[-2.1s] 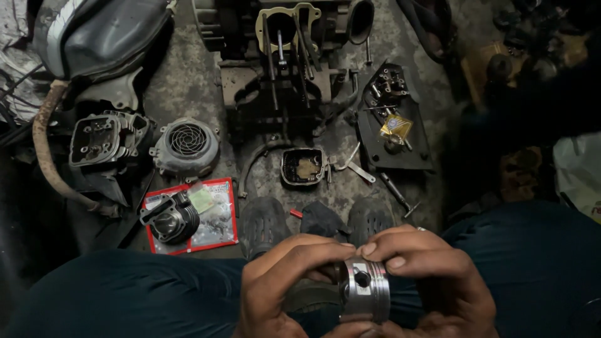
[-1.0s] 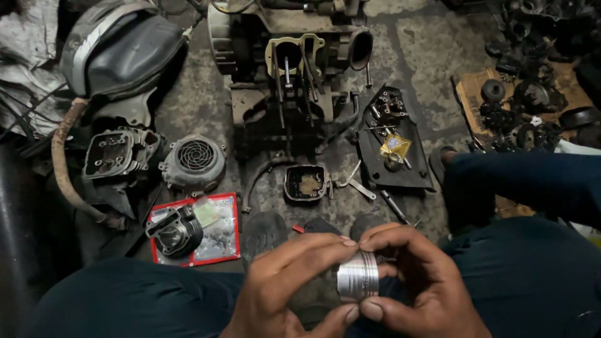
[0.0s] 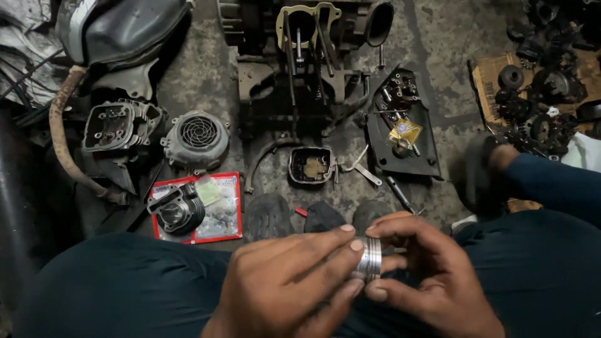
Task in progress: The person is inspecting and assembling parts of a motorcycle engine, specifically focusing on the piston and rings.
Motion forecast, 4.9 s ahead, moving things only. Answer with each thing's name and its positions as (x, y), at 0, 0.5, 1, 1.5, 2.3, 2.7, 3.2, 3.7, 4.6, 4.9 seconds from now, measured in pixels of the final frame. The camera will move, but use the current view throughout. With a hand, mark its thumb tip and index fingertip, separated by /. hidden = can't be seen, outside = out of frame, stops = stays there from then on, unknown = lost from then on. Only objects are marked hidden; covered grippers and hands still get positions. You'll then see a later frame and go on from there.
silver piston: (364, 260) (361, 262) (361, 262) (359, 262) (363, 260) (363, 260) (362, 265) (362, 262) (378, 263) (373, 265)
left hand: (354, 279)/(354, 249) (352, 273)/(353, 251) (349, 274)/(351, 251) (350, 276)/(351, 255) (352, 279)/(356, 251) (356, 276)/(357, 250) (355, 278)/(356, 255) (351, 280)/(353, 258) (365, 287)/(368, 229) (363, 279)/(362, 230)
right hand: (376, 288)/(376, 234) (368, 288)/(371, 240) (367, 290)/(369, 241) (364, 291)/(363, 246) (364, 291)/(365, 256) (362, 293)/(364, 258) (360, 299)/(363, 261) (367, 302)/(362, 268) (379, 298)/(387, 238) (373, 296)/(384, 241)

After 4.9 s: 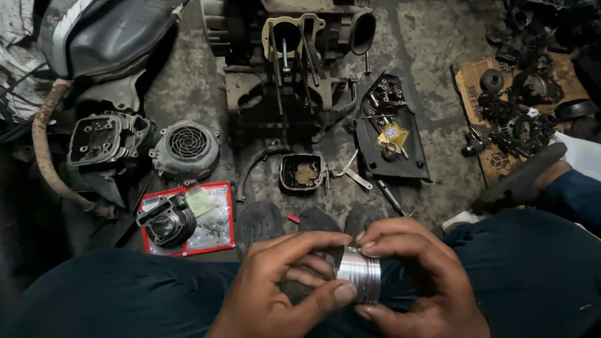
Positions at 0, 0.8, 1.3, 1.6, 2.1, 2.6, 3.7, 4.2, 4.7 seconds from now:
silver piston: (358, 275) (347, 275) (338, 257) (340, 250) (339, 244) (305, 223) (338, 251) (336, 271) (347, 279)
left hand: (348, 291)/(346, 240) (331, 266)/(341, 257) (324, 253)/(329, 238) (326, 254)/(327, 234) (313, 242)/(317, 215) (284, 215)/(297, 197) (324, 253)/(331, 223) (328, 303)/(317, 249) (336, 301)/(327, 278)
right hand: (360, 307)/(368, 250) (356, 306)/(355, 245) (370, 285)/(378, 211) (364, 271)/(358, 224) (359, 263)/(367, 200) (446, 303)/(485, 266) (536, 301)/(544, 297) (418, 251)/(422, 223) (369, 315)/(364, 235)

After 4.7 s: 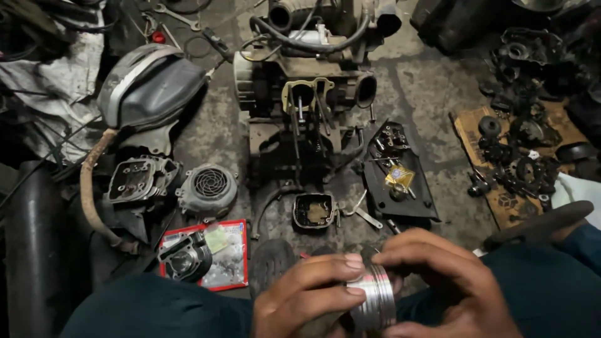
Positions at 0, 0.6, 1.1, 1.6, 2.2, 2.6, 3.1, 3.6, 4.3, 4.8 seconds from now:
silver piston: (370, 297) (330, 252) (332, 255) (334, 254) (333, 253) (332, 257) (323, 248) (327, 249) (357, 290) (355, 277)
thin steel piston ring: hidden hidden (349, 258) (348, 256) (346, 255) (347, 258) (333, 248) (334, 247) hidden hidden
left hand: (362, 314)/(354, 291) (331, 268)/(315, 240) (337, 270)/(319, 241) (338, 270)/(322, 242) (335, 267)/(321, 240) (342, 277)/(326, 241) (320, 252)/(305, 234) (313, 251)/(298, 236) (353, 312)/(335, 291) (370, 306)/(339, 282)
right hand: (391, 331)/(382, 260) (386, 277)/(373, 247) (361, 279)/(357, 259) (360, 278)/(356, 256) (356, 283)/(351, 260) (357, 274)/(359, 261) (356, 276)/(347, 262) (361, 267)/(354, 244) (382, 299)/(373, 268) (393, 293)/(380, 271)

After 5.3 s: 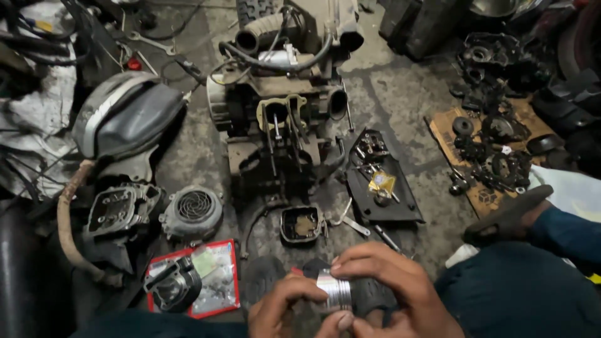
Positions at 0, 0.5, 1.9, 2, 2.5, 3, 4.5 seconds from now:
silver piston: (333, 293) (325, 271) (312, 279) (319, 274) (294, 273) (299, 300) (309, 318)
left hand: (347, 311)/(319, 290) (320, 293)/(298, 264) (289, 267)/(289, 250) (297, 258)/(299, 242) (278, 272)/(277, 250) (291, 278)/(297, 265) (316, 284)/(319, 284)
right hand: (349, 318)/(342, 273) (363, 259)/(346, 275) (375, 317)/(374, 297) (375, 325)/(379, 316) outside (538, 281)/(537, 272) (550, 282)/(551, 275)

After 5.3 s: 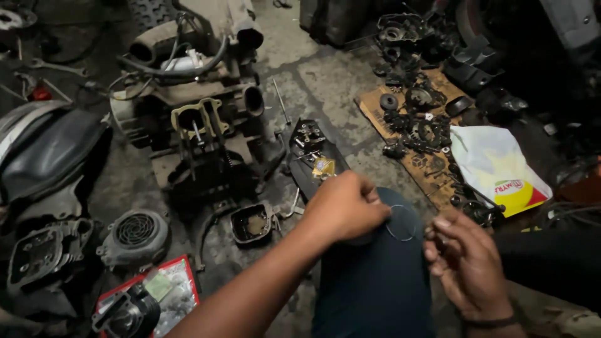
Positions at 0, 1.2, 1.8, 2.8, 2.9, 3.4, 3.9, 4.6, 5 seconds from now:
silver piston: hidden (235, 268) hidden (235, 264) (234, 264) (229, 271) (224, 279) (246, 239) (243, 240)
dark piston ring: hidden hidden hidden hidden hidden (298, 228) (259, 246) (260, 233) (253, 238)
left hand: (386, 212)/(369, 210) (249, 259)/(254, 248) (236, 253)/(244, 242) (248, 256)/(253, 245) (248, 257)/(253, 244) (265, 276)/(269, 259) (241, 265)/(238, 260) (244, 256)/(233, 229) (250, 255)/(232, 230)
right hand: (445, 223)/(438, 224) (300, 233)/(298, 228) (451, 221)/(450, 216) (430, 250)/(422, 234) (426, 248)/(425, 234) (321, 235)/(323, 217) (289, 247)/(285, 229) (276, 234)/(277, 221) (274, 254)/(273, 241)

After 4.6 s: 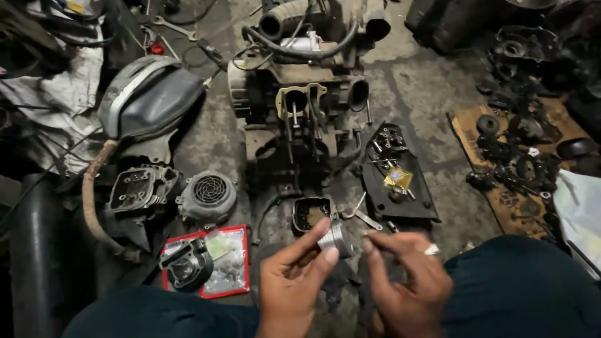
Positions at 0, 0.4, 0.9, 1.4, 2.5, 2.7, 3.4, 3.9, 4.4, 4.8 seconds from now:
silver piston: (336, 238) (336, 240) (336, 242) (328, 239) outside outside outside (341, 311) (345, 309) (357, 328)
dark piston ring: (355, 238) (347, 241) (346, 243) (337, 238) (392, 335) (392, 327) hidden hidden hidden hidden
left hand: (332, 256)/(325, 224) (340, 257)/(327, 226) (342, 263)/(330, 225) (333, 261)/(323, 227) outside/(371, 308) outside/(366, 304) outside (339, 334)/(324, 291) outside/(328, 284) outside/(340, 308)
right hand: (371, 245)/(376, 233) (365, 266)/(368, 253) (354, 269)/(354, 252) (350, 270)/(349, 254) outside/(444, 337) outside/(493, 333) (547, 316)/(537, 302) (365, 331)/(368, 280) (382, 322)/(373, 279) (386, 320)/(378, 302)

